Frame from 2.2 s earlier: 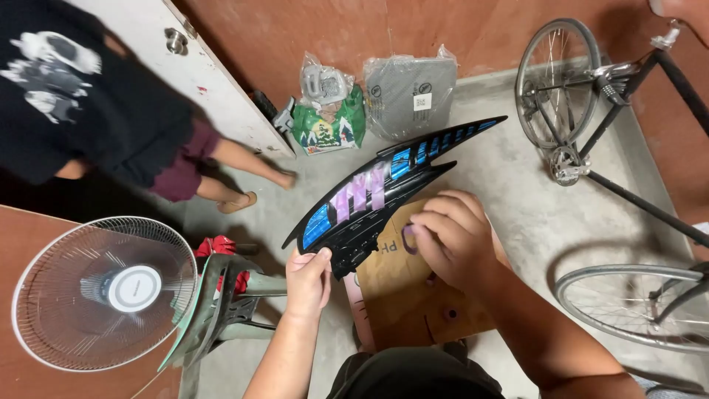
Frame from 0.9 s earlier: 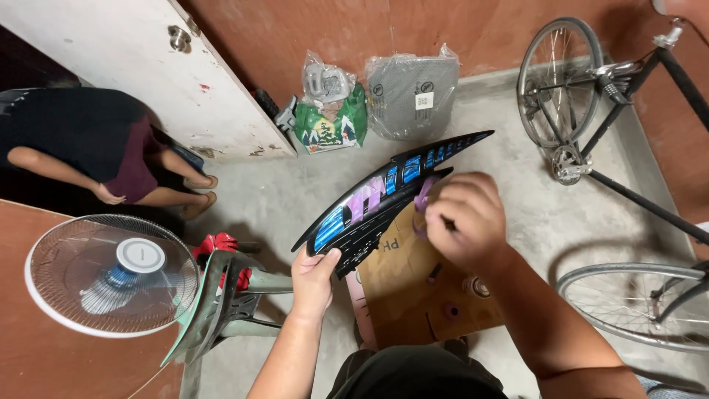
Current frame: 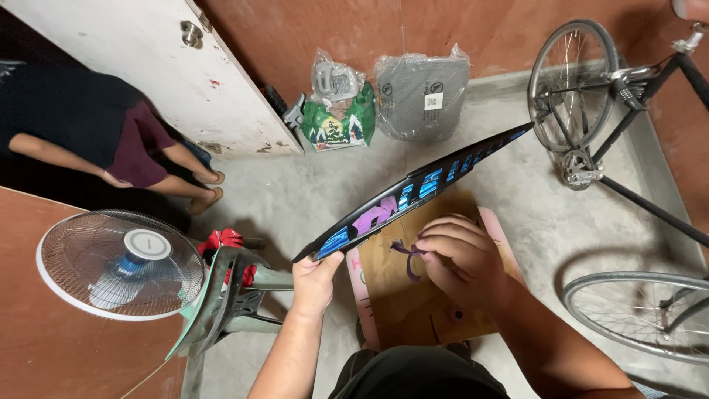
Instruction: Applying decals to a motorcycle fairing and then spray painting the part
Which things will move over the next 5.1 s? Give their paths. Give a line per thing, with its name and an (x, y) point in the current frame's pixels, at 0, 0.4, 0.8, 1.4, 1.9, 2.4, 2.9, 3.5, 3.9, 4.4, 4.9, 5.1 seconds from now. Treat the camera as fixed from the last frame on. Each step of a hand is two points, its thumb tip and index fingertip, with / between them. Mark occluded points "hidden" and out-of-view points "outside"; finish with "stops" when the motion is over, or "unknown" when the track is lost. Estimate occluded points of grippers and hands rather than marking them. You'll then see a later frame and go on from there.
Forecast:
black fairing with blue stripes: (401, 199) (401, 200) (390, 192) (401, 192) (406, 196) (381, 181) (366, 178) (382, 170) (405, 172) (418, 184) (408, 179) (406, 176)
purple masking tape scraps: (410, 255) (408, 253) (398, 241) (385, 225) (391, 227) (408, 229) (433, 239) (447, 257) (453, 263) (491, 271) (495, 275) (489, 266)
left hand: (343, 253)/(336, 238) (342, 254)/(335, 241) (345, 250)/(341, 235) (349, 251)/(344, 246) (353, 251)/(348, 246) (338, 239)/(333, 234) (332, 228)/(318, 220) (339, 233)/(327, 229) (343, 241)/(343, 220) (355, 248)/(353, 227) (354, 248)/(348, 226) (352, 247)/(348, 229)
right hand: (427, 247)/(420, 245) (427, 245)/(417, 240) (414, 233)/(411, 219) (398, 231)/(394, 212) (406, 232)/(400, 218) (413, 229)/(414, 224) (436, 243)/(443, 240) (459, 249)/(448, 245) (457, 252)/(460, 257) (491, 270)/(486, 272) (501, 249)/(487, 274) (493, 252)/(480, 256)

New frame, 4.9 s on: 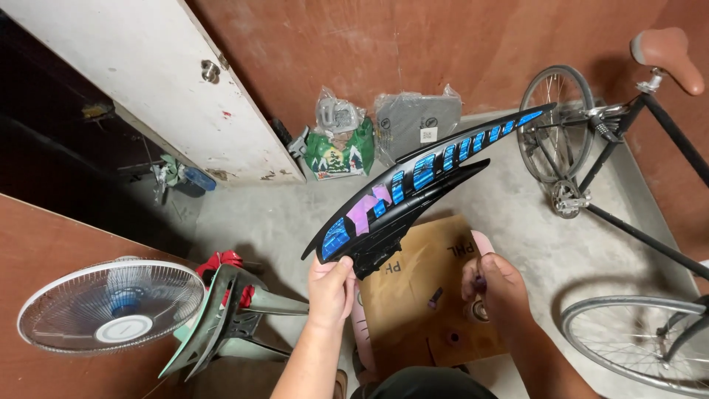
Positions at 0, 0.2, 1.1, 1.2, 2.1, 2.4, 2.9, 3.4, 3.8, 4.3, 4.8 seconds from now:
black fairing with blue stripes: (399, 194) (397, 192) (404, 198) (402, 198) (404, 202) (396, 207) (392, 202) (386, 199) (394, 199) (400, 206) (399, 211)
purple masking tape scraps: (480, 284) (473, 274) (439, 223) (438, 222) (423, 232) (411, 241) (384, 238) (429, 241) (445, 231) (406, 199) (409, 199)
left hand: (349, 256)/(344, 236) (347, 256)/(344, 240) (360, 256)/(357, 252) (360, 256)/(358, 251) (365, 250)/(363, 241) (362, 249)/(357, 233) (362, 240)/(353, 234) (351, 244)/(344, 232) (350, 253)/(348, 244) (355, 261)/(354, 251) (356, 254)/(355, 243)
right hand: (484, 259)/(472, 283) (477, 262)/(466, 266) (413, 212)/(416, 205) (411, 211)/(415, 204) (403, 220)/(403, 225) (397, 225)/(394, 235) (396, 242)/(392, 251) (425, 237)/(434, 235) (422, 222)/(421, 214) (418, 205)/(412, 204) (423, 209)/(418, 206)

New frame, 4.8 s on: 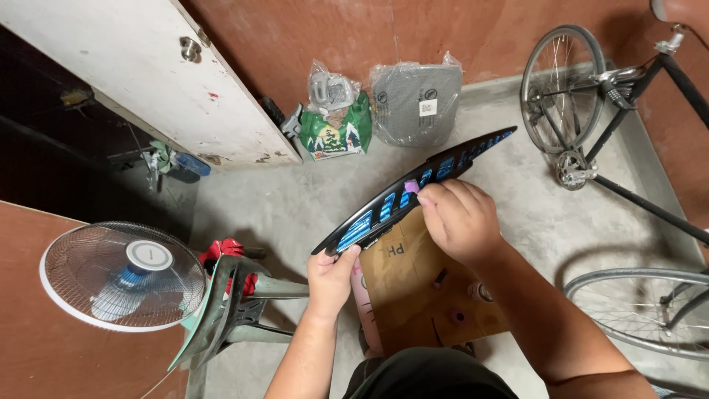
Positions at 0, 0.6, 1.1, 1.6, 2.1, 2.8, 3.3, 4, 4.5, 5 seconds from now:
black fairing with blue stripes: (402, 197) (394, 188) (384, 177) (371, 164) (375, 168) (413, 176) (556, 199) (679, 302) (700, 317) (660, 276)
purple masking tape scraps: (413, 188) (428, 254) (446, 272) (457, 249) (451, 258) (506, 285) (546, 304) (584, 368) (602, 360) (621, 352)
left hand: (359, 245)/(357, 234) (352, 236)/(343, 226) (342, 237)/(336, 224) (331, 233)/(326, 225) (325, 242)/(320, 232) (348, 236)/(350, 221) (429, 230)/(436, 208) (512, 263)/(527, 252) (529, 269)/(545, 262) (518, 257)/(536, 231)
right hand: (429, 199)/(423, 195) (421, 254)/(430, 267) (453, 268)/(464, 265) (458, 257)/(457, 236) (456, 251)/(451, 256) (469, 255)/(479, 260) (539, 301)/(545, 304) (588, 351)/(592, 341) (604, 353)/(592, 346) (613, 345)/(614, 338)

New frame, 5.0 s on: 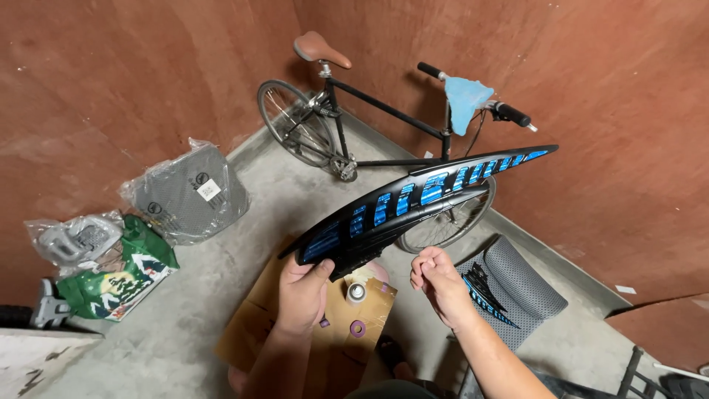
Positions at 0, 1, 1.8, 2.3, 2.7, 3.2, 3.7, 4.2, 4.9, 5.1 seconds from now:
black fairing with blue stripes: (401, 208) (385, 207) (382, 209) (382, 215) (380, 217) (377, 217) (371, 215) (364, 214) (360, 212) (358, 213)
purple masking tape scraps: (430, 264) hidden (416, 269) (411, 259) (403, 261) (408, 263) (395, 256) (397, 254) (384, 249) (383, 250)
left hand: (332, 260)/(328, 234) (326, 259)/(321, 235) (327, 262)/(322, 238) (331, 264)/(326, 242) (329, 263)/(326, 244) (326, 265)/(323, 246) (325, 262)/(321, 244) (322, 259)/(316, 241) (315, 268)/(310, 252) (313, 266)/(310, 252)
right hand: (424, 263)/(421, 258) (417, 261)/(417, 253) (428, 255)/(420, 258) (420, 258)/(415, 252) (410, 263)/(414, 249) (419, 253)/(414, 253) (407, 260)/(411, 247) (415, 251)/(409, 245) (402, 254)/(402, 246) (403, 251)/(400, 246)

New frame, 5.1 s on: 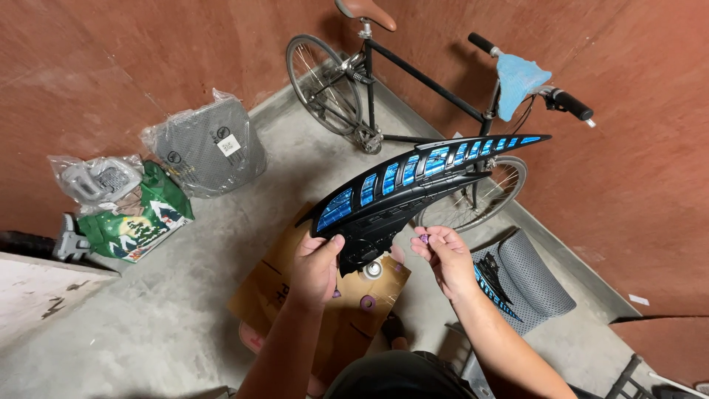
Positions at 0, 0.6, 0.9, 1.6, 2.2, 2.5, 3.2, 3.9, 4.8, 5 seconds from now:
black fairing with blue stripes: (393, 193) (276, 238) (246, 294) (253, 320) (233, 267) (221, 245) (229, 179) (267, 153) (282, 178) (303, 182)
purple masking tape scraps: (424, 238) (386, 284) hidden hidden hidden hidden (349, 274) stops
white spray paint can: (372, 269) (372, 269) (372, 269) (372, 269) (371, 265) (370, 247) (440, 206) (457, 217) stops
left hand: (341, 241)/(338, 226) (256, 291)/(260, 292) (247, 380)/(243, 367) (242, 389)/(234, 377) (213, 328)/(201, 322) (192, 318)/(182, 312) (186, 251)/(167, 237) (207, 221)/(197, 207) (204, 236)/(197, 232) (217, 237)/(207, 229)
right hand: (432, 237)/(430, 231) (389, 276)/(388, 276) (351, 317)/(344, 309) (331, 287)/(340, 292) (357, 274)/(374, 250) (369, 236)/(389, 220) (432, 202)/(448, 163) (463, 190)/(481, 157) (451, 196)/(476, 154) (453, 198)/(478, 156)

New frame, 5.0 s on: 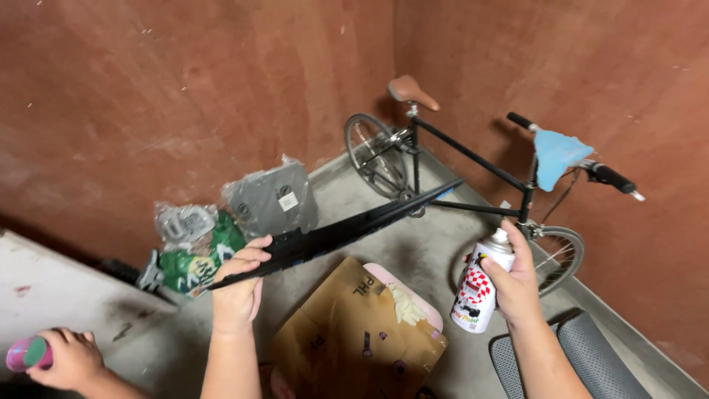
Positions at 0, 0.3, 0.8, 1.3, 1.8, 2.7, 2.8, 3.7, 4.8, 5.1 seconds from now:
black fairing with blue stripes: (338, 235) (349, 232) (350, 229) (331, 205) (311, 198) (319, 208) (320, 207) (323, 207) stops
white spray paint can: (481, 284) (490, 292) (492, 294) (471, 259) (407, 228) (384, 224) (368, 240) (353, 260) (358, 253) (390, 223)
left hand: (264, 273)/(257, 266) (269, 265)/(263, 262) (275, 260)/(272, 257) (286, 240)/(283, 232) (284, 237)/(278, 230) (298, 246)/(291, 237) stops
right hand: (478, 262)/(502, 224) (492, 267)/(511, 235) (491, 270)/(510, 237) (464, 238)/(492, 202) (394, 209)/(419, 174) (367, 205)/(384, 172) (347, 225)/(360, 187) (327, 249)/(340, 212) (334, 238)/(347, 204) (375, 202)/(400, 170)

